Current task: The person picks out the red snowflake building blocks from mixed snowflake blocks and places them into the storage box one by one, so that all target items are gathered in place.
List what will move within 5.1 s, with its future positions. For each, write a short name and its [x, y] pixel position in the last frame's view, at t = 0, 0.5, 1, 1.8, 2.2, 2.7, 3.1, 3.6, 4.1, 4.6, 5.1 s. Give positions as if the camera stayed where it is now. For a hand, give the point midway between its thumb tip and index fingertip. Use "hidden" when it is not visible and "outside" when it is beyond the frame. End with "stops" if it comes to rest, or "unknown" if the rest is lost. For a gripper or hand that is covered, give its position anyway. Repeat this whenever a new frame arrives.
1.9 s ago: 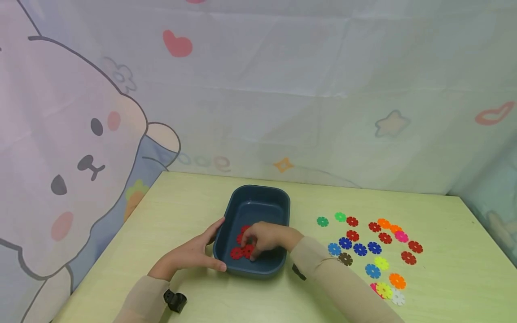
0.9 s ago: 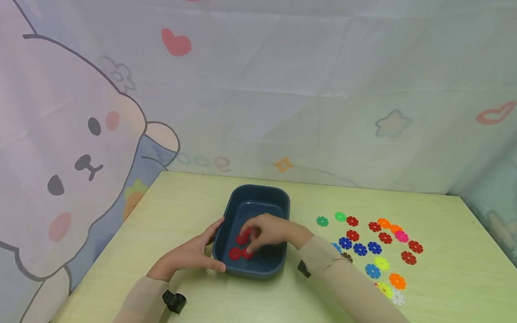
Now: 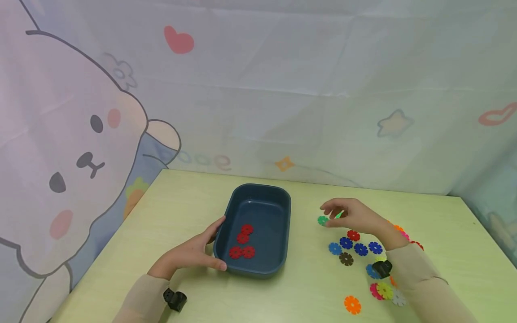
red snowflake block: [354, 235] [354, 235] [353, 235] [353, 234] [353, 234] [356, 234] [357, 234] [346, 225] [327, 220] [308, 214] hidden
right hand: [316, 214] [338, 222] [342, 229] [341, 231] [341, 231] [342, 232] [343, 232] [333, 223] [316, 219] [298, 214] unknown

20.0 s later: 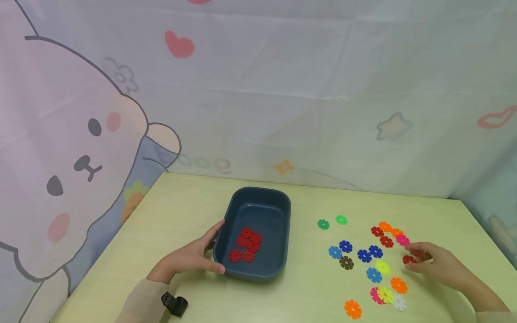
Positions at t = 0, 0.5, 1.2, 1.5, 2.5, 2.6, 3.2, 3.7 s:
red snowflake block: [410, 261] [410, 261] [411, 262] [412, 261] [411, 260] [409, 257] [377, 232] hidden
right hand: [393, 250] [393, 254] [393, 256] [394, 256] [393, 254] [391, 251] [364, 230] unknown

